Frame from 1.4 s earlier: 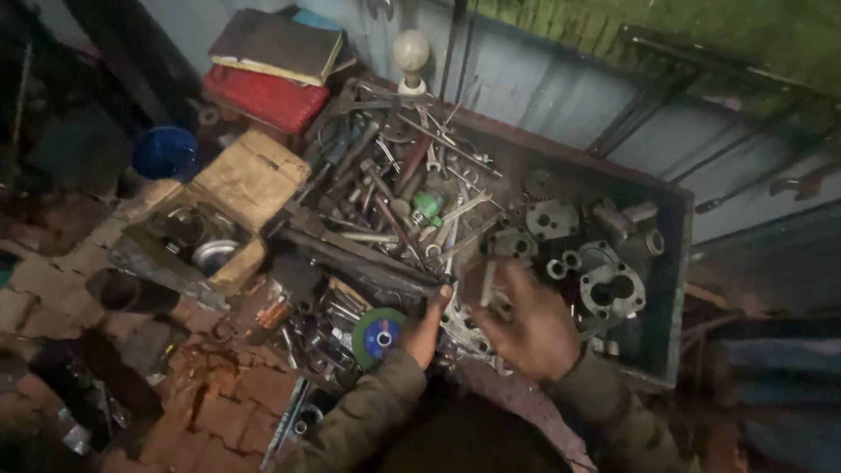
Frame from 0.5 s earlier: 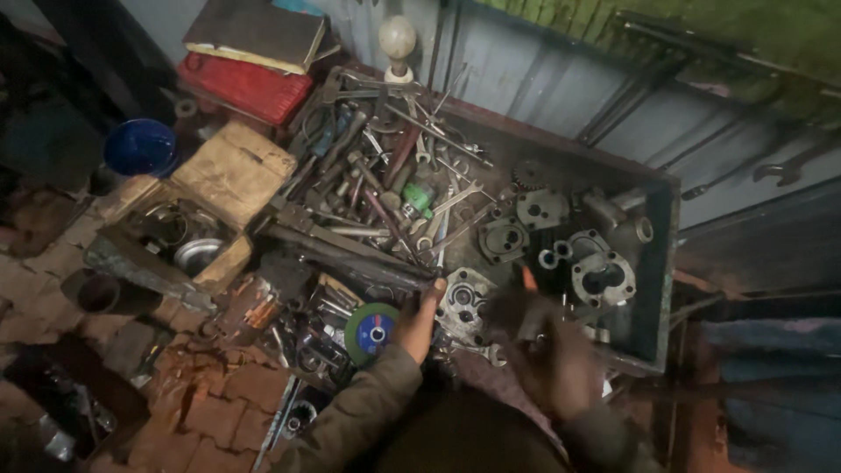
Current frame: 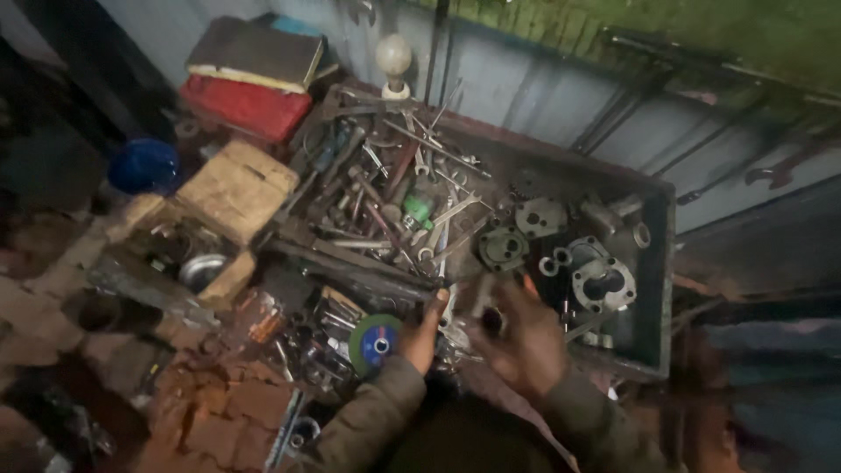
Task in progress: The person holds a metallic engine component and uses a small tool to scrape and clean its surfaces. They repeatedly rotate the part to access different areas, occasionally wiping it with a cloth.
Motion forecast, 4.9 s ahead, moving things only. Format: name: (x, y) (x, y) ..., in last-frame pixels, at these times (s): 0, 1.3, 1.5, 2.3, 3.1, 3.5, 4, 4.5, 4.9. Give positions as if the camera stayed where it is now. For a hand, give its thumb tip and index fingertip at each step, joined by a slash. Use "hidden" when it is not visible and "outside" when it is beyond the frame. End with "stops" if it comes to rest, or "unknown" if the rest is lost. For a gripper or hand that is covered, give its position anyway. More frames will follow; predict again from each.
dark metal block tool: (484, 302) (495, 324) (488, 308) (492, 328) (511, 323) (592, 342) (581, 304) (552, 372) (576, 356)
left hand: (439, 295)/(433, 294) (438, 303)/(433, 299) (439, 301)/(439, 302) (439, 300)/(434, 297) (440, 303)/(438, 298) (439, 296)/(430, 289) (440, 296)/(434, 294) (433, 301)/(439, 302) (444, 306)/(461, 299)
right hand: (462, 313)/(478, 276) (472, 349)/(495, 300) (501, 309)/(496, 284) (525, 315)/(506, 317) (525, 298)/(515, 292) (579, 317)/(570, 298) (555, 323)/(576, 286) (565, 386)/(557, 361) (573, 354)/(554, 343)

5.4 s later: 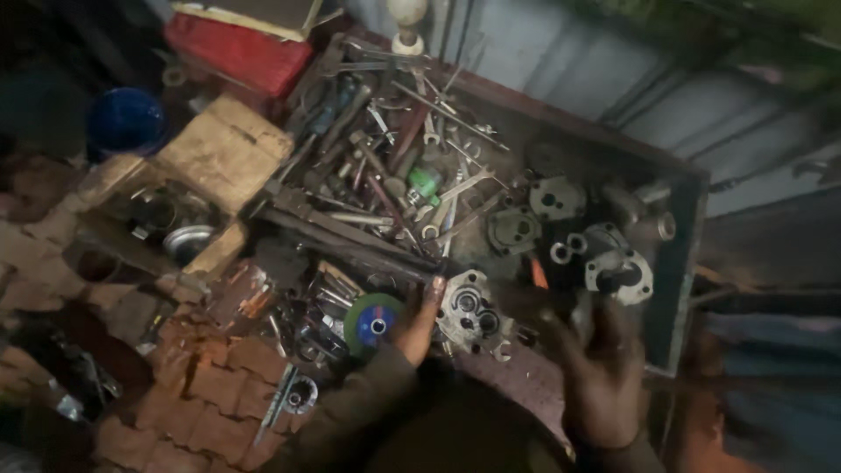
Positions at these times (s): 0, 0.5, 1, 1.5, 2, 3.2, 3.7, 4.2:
dark metal block tool: (568, 310) (588, 260) (532, 298) (489, 297) (541, 316) (570, 333) (528, 352) (568, 346)
left hand: (437, 283)/(434, 275) (446, 278)/(422, 264) (447, 275)/(423, 271) (444, 277)/(427, 274) (441, 275)/(425, 277) (445, 277)/(431, 268) (448, 282)/(435, 277) (448, 284)/(467, 290)
right hand: (550, 318)/(558, 303) (550, 290)/(543, 274) (505, 300)/(515, 278) (484, 315)/(495, 288) (517, 322)/(529, 302) (534, 328)/(543, 307) (515, 352)/(534, 320) (535, 352)/(541, 327)

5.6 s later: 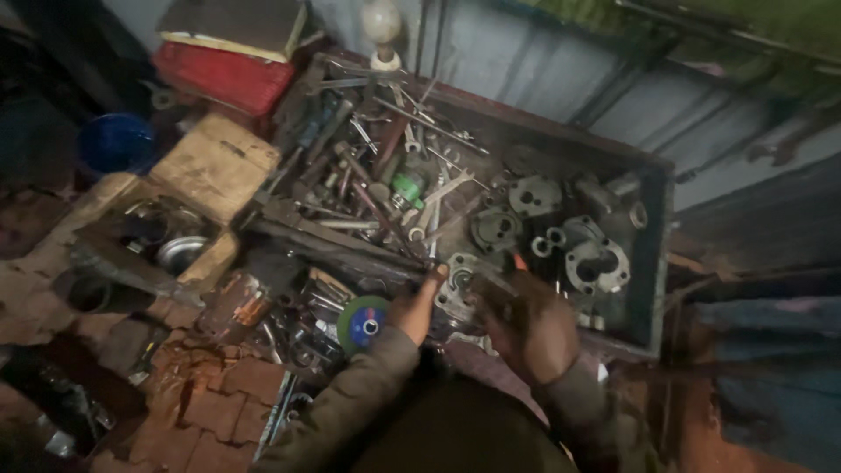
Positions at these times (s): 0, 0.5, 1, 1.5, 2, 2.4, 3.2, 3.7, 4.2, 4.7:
dark metal block tool: (494, 294) (506, 245) (507, 265) (549, 306) (531, 303) (519, 308) (514, 288) (554, 289) (553, 294) (512, 300)
right hand: (484, 303)/(494, 283) (489, 257)/(506, 230) (488, 275)/(501, 248) (524, 304)/(541, 278) (514, 307)/(525, 277) (498, 314)/(496, 286) (512, 298)/(516, 264) (533, 297)/(544, 266) (529, 295)/(532, 269) (514, 298)/(515, 275)

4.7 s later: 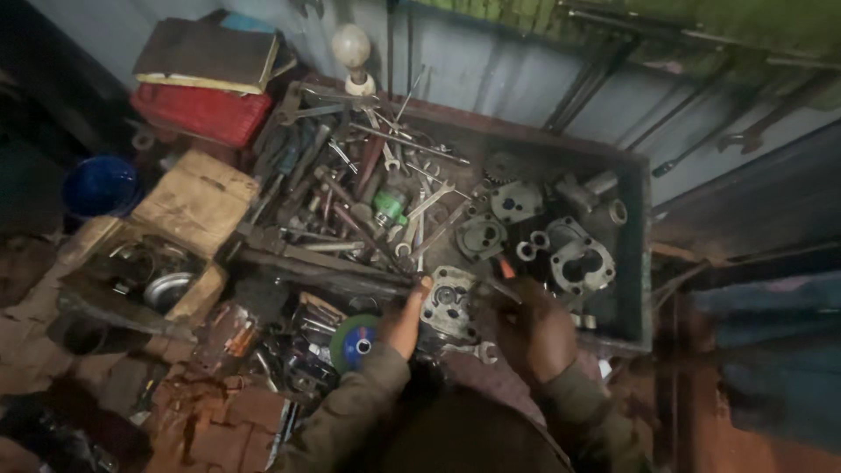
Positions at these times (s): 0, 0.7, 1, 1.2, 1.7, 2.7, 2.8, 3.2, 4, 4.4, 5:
silver metal pump housing with bolt holes: (453, 304) (461, 300) (457, 296) (460, 296) (452, 294) (459, 301) (463, 297) (475, 304) (470, 261) (477, 255) (475, 240)
dark metal block tool: (499, 302) (559, 349) (506, 379) hidden hidden hidden hidden hidden hidden hidden hidden
left hand: (427, 281)/(421, 284) (426, 280)/(424, 291) (424, 274)/(434, 279) (425, 279)/(432, 294) (431, 280)/(427, 292) (425, 279)/(440, 290) (428, 279)/(453, 291) (450, 294)/(448, 285) (446, 253)/(440, 252) (460, 249)/(460, 239) (457, 234)/(456, 232)
right hand: (501, 301)/(500, 278) (542, 358)/(546, 325) (496, 390)/(492, 374) (485, 357)/(490, 356) (455, 302)/(460, 286) (446, 329)/(487, 275) (457, 331)/(471, 277) (478, 343)/(501, 270) (468, 293)/(500, 232) (471, 289)/(503, 227) (465, 266)/(486, 215)

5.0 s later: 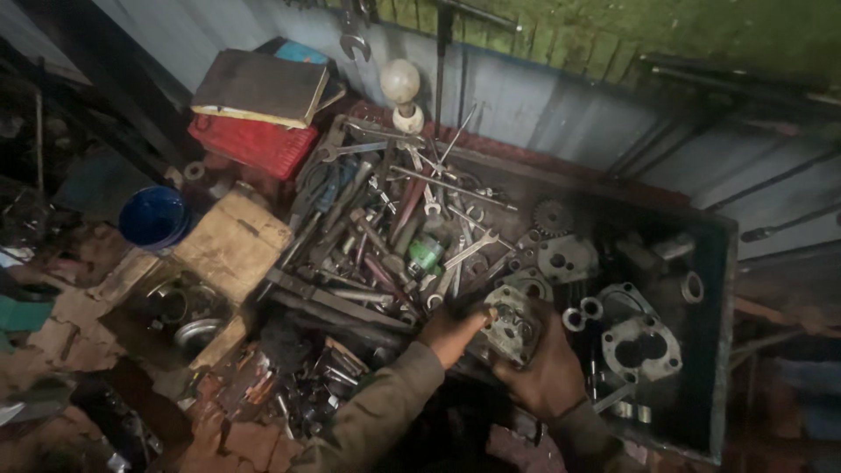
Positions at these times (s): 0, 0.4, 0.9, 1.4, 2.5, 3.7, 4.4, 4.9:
silver metal pump housing with bolt holes: (511, 325) (519, 323) (513, 330) (535, 361) (537, 377) (533, 371) (532, 359) (534, 355)
left hand: (491, 314)/(492, 303) (493, 311)/(487, 298) (502, 322)/(472, 298) (414, 372)/(385, 324) (370, 470)/(355, 433) (329, 443)/(313, 417) (306, 459)/(282, 438) (322, 466)/(311, 442)
right hand: (495, 361)/(528, 299) (496, 355)/(522, 291) (523, 356)/(544, 301) (544, 378)/(560, 332) (531, 399)/(569, 337) (537, 389)/(569, 329) (537, 362)/(553, 321) (537, 361)/(563, 317)

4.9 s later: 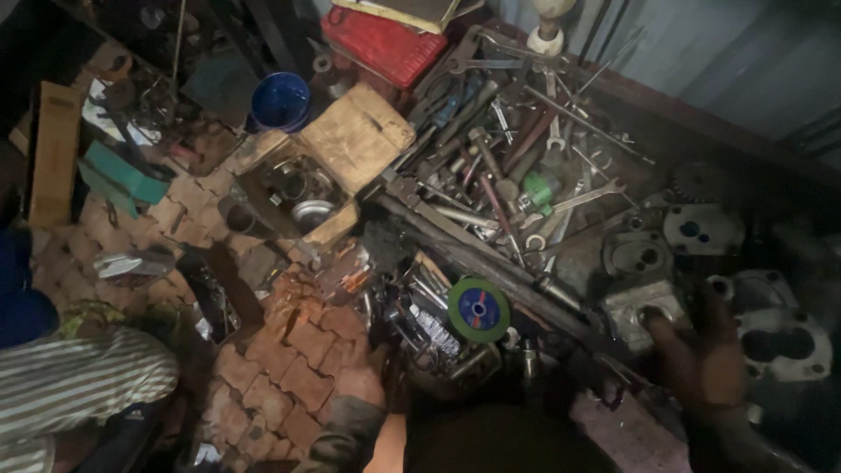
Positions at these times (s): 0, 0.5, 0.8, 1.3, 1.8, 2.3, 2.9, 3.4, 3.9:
silver metal pump housing with bolt holes: (644, 311) (641, 318) (637, 324) (634, 306) (569, 338) (586, 313) (579, 313) (580, 333) (582, 348)
left hand: (395, 363)/(389, 339) (437, 323)/(427, 292) (525, 324)/(522, 303) (531, 319)/(526, 299) (517, 305)/(515, 303) (551, 370)/(541, 285) (572, 370)/(571, 263) (574, 380)/(580, 284) (584, 391)/(590, 309)
right hand: (651, 316)/(688, 282) (650, 327)/(680, 279) (648, 332)/(683, 287) (645, 323)/(676, 279) (573, 379)/(573, 317) (594, 350)/(612, 285) (607, 353)/(596, 324) (607, 354)/(628, 332) (620, 373)/(634, 349)

